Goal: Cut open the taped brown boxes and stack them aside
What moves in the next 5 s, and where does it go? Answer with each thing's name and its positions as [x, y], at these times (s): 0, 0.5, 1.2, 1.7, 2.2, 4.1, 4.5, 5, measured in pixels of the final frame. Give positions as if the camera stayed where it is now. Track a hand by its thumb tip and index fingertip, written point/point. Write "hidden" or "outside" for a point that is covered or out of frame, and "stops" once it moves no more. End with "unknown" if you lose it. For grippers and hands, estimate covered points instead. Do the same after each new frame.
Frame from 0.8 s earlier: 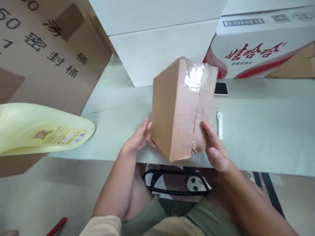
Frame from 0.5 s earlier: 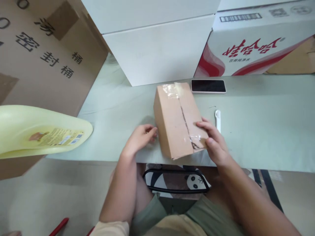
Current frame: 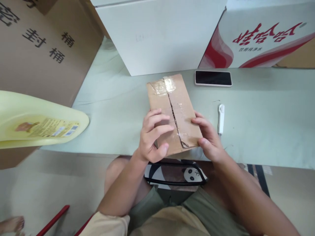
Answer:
small taped brown cardboard box: [173, 115] [173, 115] [175, 116] [175, 116] [175, 116] [172, 109] [167, 102] [169, 105]
white utility knife: [221, 121] [221, 121] [221, 120] [233, 107] [268, 161] [215, 113] [203, 116] [218, 127]
left hand: [168, 145]/[173, 130] [166, 140]/[170, 133] [165, 137]/[169, 124] [165, 136]/[170, 123] [167, 137]/[170, 123] [179, 145]/[170, 124] [157, 127]/[147, 112] [138, 115]/[128, 106]
right hand: [197, 141]/[191, 122] [197, 140]/[191, 122] [214, 123]/[220, 113] [224, 112]/[228, 102] [228, 154]/[268, 153] [213, 120]/[214, 108] [202, 121]/[200, 114] [190, 130]/[188, 119]

